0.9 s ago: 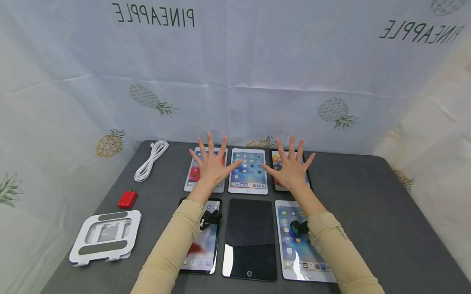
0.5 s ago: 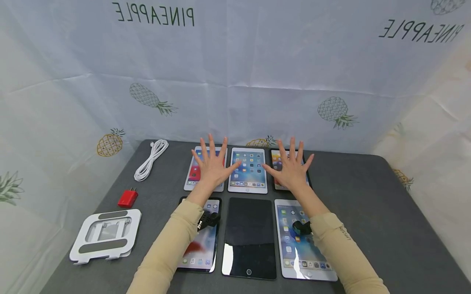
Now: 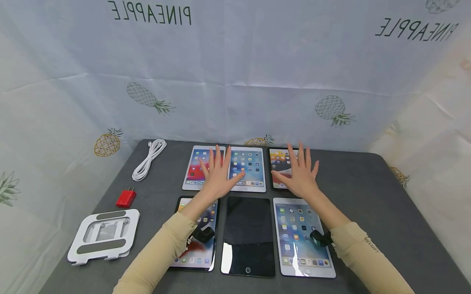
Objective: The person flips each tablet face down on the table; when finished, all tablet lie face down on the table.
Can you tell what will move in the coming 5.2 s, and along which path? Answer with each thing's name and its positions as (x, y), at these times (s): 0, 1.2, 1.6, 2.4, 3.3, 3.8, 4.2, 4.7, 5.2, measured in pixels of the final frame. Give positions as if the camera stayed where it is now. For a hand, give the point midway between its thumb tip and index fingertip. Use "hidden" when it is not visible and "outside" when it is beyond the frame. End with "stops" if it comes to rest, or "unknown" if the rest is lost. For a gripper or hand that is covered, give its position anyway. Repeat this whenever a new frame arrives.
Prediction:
gold tablet with white bezel: (302, 236) (302, 236) (302, 236) (304, 235) (300, 228) (293, 224) (293, 223) (292, 223) (300, 228)
left hand: (236, 160) (279, 230) (280, 234) (281, 235) (291, 241) (304, 255) (300, 258) (300, 260) (298, 252)
right hand: (282, 159) (320, 217) (323, 217) (326, 218) (307, 190) (292, 188) (287, 187) (286, 188) (286, 192)

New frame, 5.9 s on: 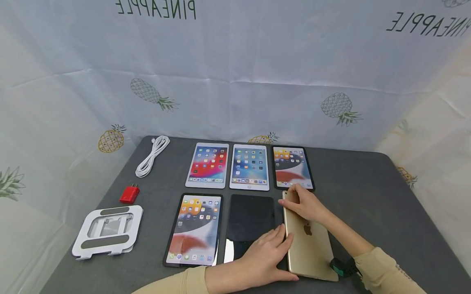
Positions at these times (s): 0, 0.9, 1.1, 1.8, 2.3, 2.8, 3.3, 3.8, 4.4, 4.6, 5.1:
left hand: (298, 260) (294, 263) (295, 264) (294, 264) (269, 225) (235, 217) (232, 218) (232, 219) (233, 222) (236, 224) (247, 230)
right hand: (286, 200) (287, 202) (287, 203) (287, 204) (281, 199) (275, 212) (277, 212) (276, 212) (276, 213) (275, 209) (278, 200)

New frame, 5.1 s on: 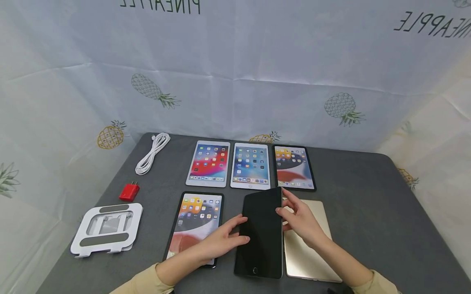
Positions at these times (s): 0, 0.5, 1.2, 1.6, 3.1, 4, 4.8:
left hand: (249, 230) (258, 230) (257, 229) (265, 230) (256, 246) (240, 248) (238, 251)
right hand: (280, 200) (272, 192) (265, 192) (260, 190) (245, 187) (237, 188) (240, 195)

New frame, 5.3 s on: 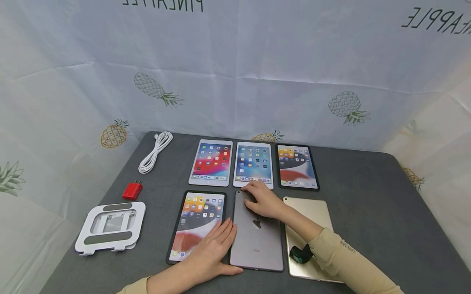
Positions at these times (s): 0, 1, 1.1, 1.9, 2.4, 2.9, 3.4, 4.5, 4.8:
silver tablet with black bezel: (198, 226) (198, 226) (198, 226) (198, 226) (198, 226) (198, 227) (198, 227) (208, 220) (204, 216)
left hand: (240, 252) (240, 252) (240, 251) (200, 206) (185, 211) (183, 209) (183, 210) (206, 214) (203, 212)
right hand: (242, 197) (242, 199) (242, 199) (227, 202) (224, 208) (223, 206) (224, 209) (219, 188) (209, 183)

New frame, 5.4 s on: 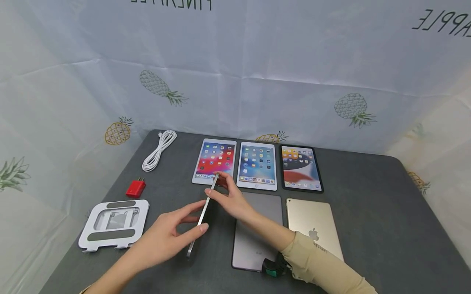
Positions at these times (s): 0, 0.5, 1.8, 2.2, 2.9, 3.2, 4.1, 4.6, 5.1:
silver tablet with black bezel: (203, 215) (201, 215) (206, 218) (205, 217) (204, 223) stops
left hand: (205, 217) (205, 214) (186, 210) (184, 212) (182, 219) (180, 219) (189, 208) (195, 207) (239, 189)
right hand: (210, 183) (206, 185) (219, 188) (217, 188) (217, 196) (217, 199) (223, 208) (224, 208) (258, 184)

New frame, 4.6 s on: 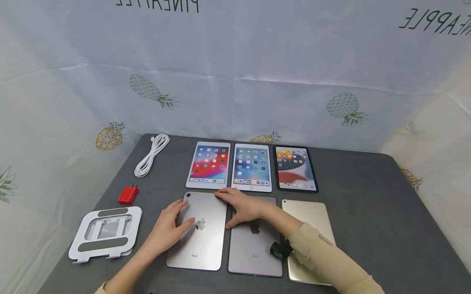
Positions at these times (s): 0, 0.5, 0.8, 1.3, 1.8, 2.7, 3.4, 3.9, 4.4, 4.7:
small tablet with black bezel: (296, 169) (296, 169) (296, 169) (296, 169) (296, 169) (297, 169) (299, 168) (299, 166) (293, 159) (288, 156)
left hand: (189, 212) (233, 192) (257, 185) (280, 185) (287, 183) (288, 183) (288, 185) (291, 187) (307, 174) (297, 168)
right hand: (218, 212) (252, 186) (284, 180) (311, 182) (317, 180) (318, 176) (323, 174) (322, 167) (309, 157) (297, 153)

